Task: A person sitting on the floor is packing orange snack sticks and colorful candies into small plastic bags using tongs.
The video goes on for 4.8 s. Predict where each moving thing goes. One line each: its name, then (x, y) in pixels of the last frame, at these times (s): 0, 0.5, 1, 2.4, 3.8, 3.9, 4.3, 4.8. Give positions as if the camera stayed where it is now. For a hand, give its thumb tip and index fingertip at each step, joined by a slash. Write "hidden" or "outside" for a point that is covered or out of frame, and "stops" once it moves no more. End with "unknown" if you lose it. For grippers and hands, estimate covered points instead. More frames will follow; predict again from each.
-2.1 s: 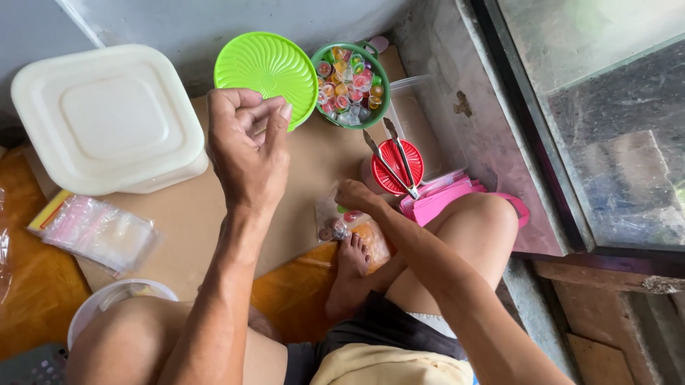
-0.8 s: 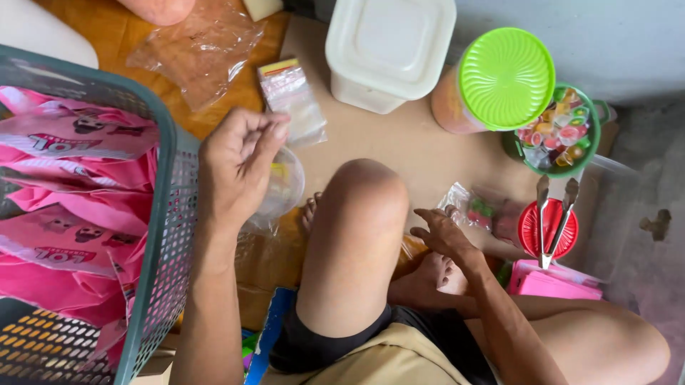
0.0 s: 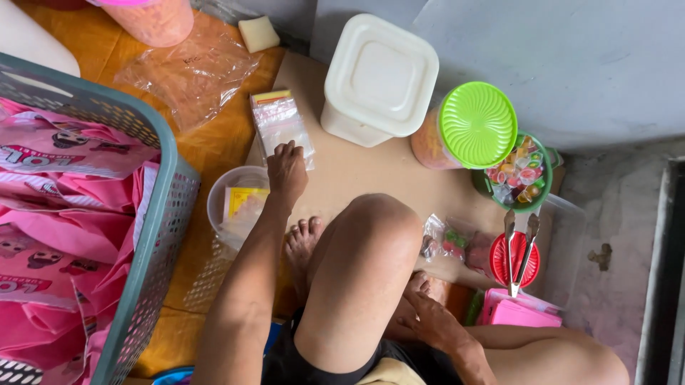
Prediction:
green round ribbed lid: (478, 125) (478, 125) (483, 124) (439, 137) (383, 93) stops
clear tub of orange snack sticks: (432, 142) (432, 142) (443, 138) (407, 225) stops
small clear zip bag: hidden hidden (300, 127) (526, 57) (509, 172) (511, 170) (492, 174) (554, 164)
left hand: (295, 164)/(300, 156) (300, 166)/(298, 154) (301, 143)/(294, 126) (484, 80)/(498, 71) (502, 206)/(499, 189) (506, 206)/(497, 184) (480, 165)/(484, 153) (539, 200)/(504, 178)
right hand: (401, 320)/(399, 294) (406, 317)/(406, 287) (493, 154)/(476, 165) (473, 173)/(484, 177) (508, 172)/(500, 192) (510, 174)/(498, 192) (492, 186)/(493, 200) (587, 171)/(592, 171)

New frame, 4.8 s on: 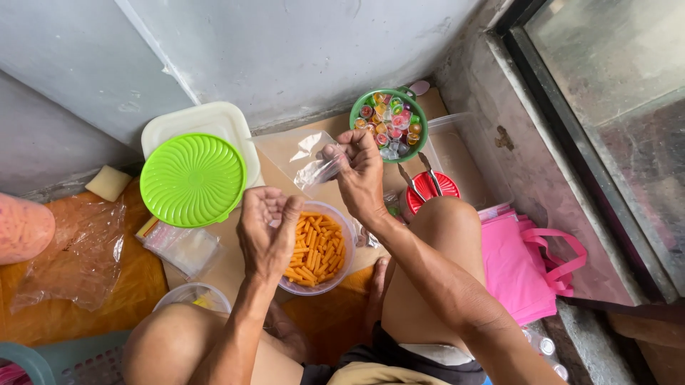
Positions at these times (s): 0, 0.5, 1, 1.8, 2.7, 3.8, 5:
metal tongs: (421, 179) (421, 179) (423, 175) (327, 214) (307, 228) (292, 215) (301, 234)
small clear zip bag: (303, 157) (263, 205) (239, 203) (199, 199) (210, 203) (214, 196) (200, 192)
left hand: (298, 200)/(279, 194) (246, 164)/(259, 174) (207, 174)/(227, 176) (161, 172)/(184, 175) (175, 175)/(198, 180) (215, 174)/(219, 172) (194, 179)/(202, 172)
right hand: (327, 145)/(338, 138) (289, 222)/(292, 191) (428, 182)/(436, 177) (338, 220)/(335, 214) (318, 237)/(315, 229) (300, 228)/(299, 207) (314, 240)/(308, 236)

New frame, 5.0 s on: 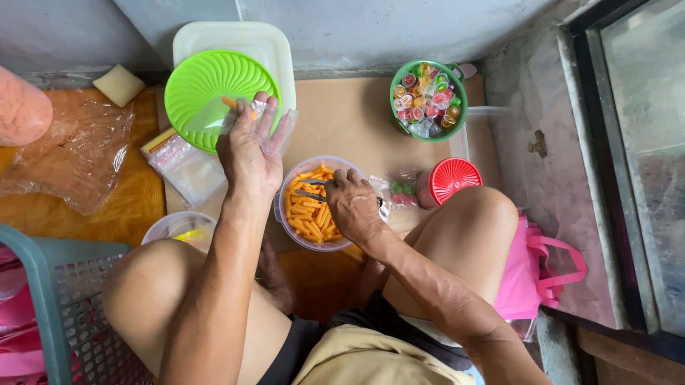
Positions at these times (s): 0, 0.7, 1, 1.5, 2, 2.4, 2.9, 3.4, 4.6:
metal tongs: (326, 191) (336, 182) (350, 159) (339, 167) (338, 163) (341, 164) (345, 158) (323, 196) (342, 193)
small clear zip bag: (242, 119) (223, 123) (240, 123) (259, 116) (262, 113) (253, 114) (248, 117) (242, 116) (241, 116)
left hand: (240, 102)/(248, 97) (220, 105)/(230, 101) (228, 103)/(242, 99) (273, 109)/(270, 106) (279, 105)/(278, 102) (270, 109)/(269, 101) (257, 107)/(268, 104) (242, 99)/(259, 101) (243, 96)/(259, 100)
right hand: (342, 200)/(335, 195) (341, 200)/(342, 178) (356, 190)/(362, 163) (343, 193)/(349, 164) (344, 185)/(351, 159) (349, 183)/(353, 160) (350, 182)/(360, 155) (340, 205)/(332, 196) (356, 205)/(356, 199)

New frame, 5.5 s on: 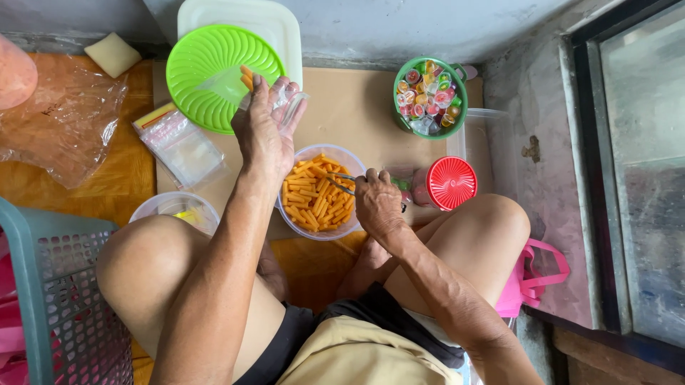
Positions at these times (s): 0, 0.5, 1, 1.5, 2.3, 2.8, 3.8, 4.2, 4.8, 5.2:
metal tongs: (350, 185) (357, 185) (389, 164) (371, 166) (368, 176) (342, 198) (369, 180) (368, 177) (353, 163) (351, 160)
small clear zip bag: (255, 92) (274, 89) (267, 89) (317, 118) (252, 105) (262, 103) (282, 107) (328, 133) (286, 112) (298, 110)
left hand: (259, 76)/(267, 77) (280, 74)/(291, 76) (266, 66)/(279, 76) (310, 101)/(329, 111) (249, 91)/(263, 91) (256, 92)/(274, 91) (286, 90)/(297, 102) (337, 136)/(337, 145) (297, 101)/(307, 98) (302, 104)/(313, 105)
right hand: (371, 194)/(366, 192) (376, 195)/(371, 193) (397, 188)/(400, 164) (374, 186)/(379, 166) (375, 192)/(377, 175) (363, 196)/(358, 199) (386, 196)/(381, 182) (382, 189)/(378, 180) (356, 186)/(362, 162) (352, 179)/(359, 158)

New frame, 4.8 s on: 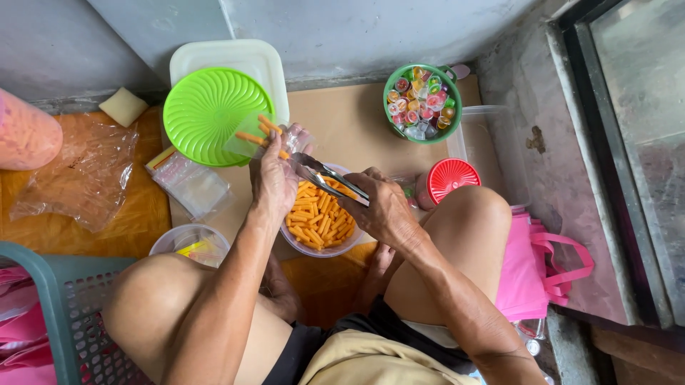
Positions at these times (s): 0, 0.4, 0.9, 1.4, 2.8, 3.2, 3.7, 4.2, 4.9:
metal tongs: (335, 181) (331, 178) (339, 168) (348, 178) (344, 187) (346, 170) (353, 201) (331, 220) (353, 196)
small clear zip bag: (268, 140) (276, 137) (278, 130) (299, 141) (290, 155) (274, 133) (250, 138) stops
left hand: (275, 130)/(287, 124) (278, 132)/(292, 130) (264, 131)/(283, 118) (297, 132)/(312, 123) (260, 129)/(291, 122) (245, 119)/(268, 105) (208, 119)/(234, 112) (215, 120)/(242, 118) (214, 119)/(242, 115)
right hand: (340, 202)/(345, 179) (335, 196)/(340, 175) (342, 193)/(351, 169) (341, 202)/(350, 136) (355, 214)/(331, 158) (349, 198)/(346, 157) (362, 216)/(357, 195) (342, 221)/(338, 217) (373, 204)/(370, 203)

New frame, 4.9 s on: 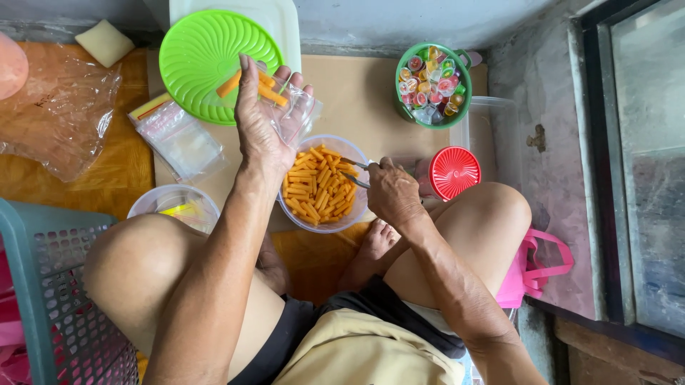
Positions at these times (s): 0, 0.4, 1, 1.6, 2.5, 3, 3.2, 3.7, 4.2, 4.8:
metal tongs: (362, 173) (344, 168) (338, 159) (350, 163) (351, 155) (362, 144) (364, 163) (357, 182) (344, 206) (362, 208)
small clear zip bag: (274, 96) (281, 94) (274, 95) (270, 95) (286, 91) (262, 85) (253, 88) (259, 89) (258, 87) (263, 89)
left hand: (239, 63)/(264, 66) (251, 60)/(273, 65) (243, 60)/(266, 62) (237, 62)/(261, 63) (288, 60)/(282, 58) (255, 64)/(259, 57) (241, 62)/(246, 59) (247, 60)/(258, 59) (249, 60)/(263, 56) (257, 60)/(269, 60)
right hand: (381, 183)/(378, 182) (362, 178)/(359, 177) (356, 175)/(353, 165) (371, 175)/(365, 172) (356, 173)/(358, 149) (366, 170)/(372, 145) (373, 187)/(373, 165) (381, 188)/(374, 188) (369, 205)/(361, 205) (350, 215)/(348, 215)

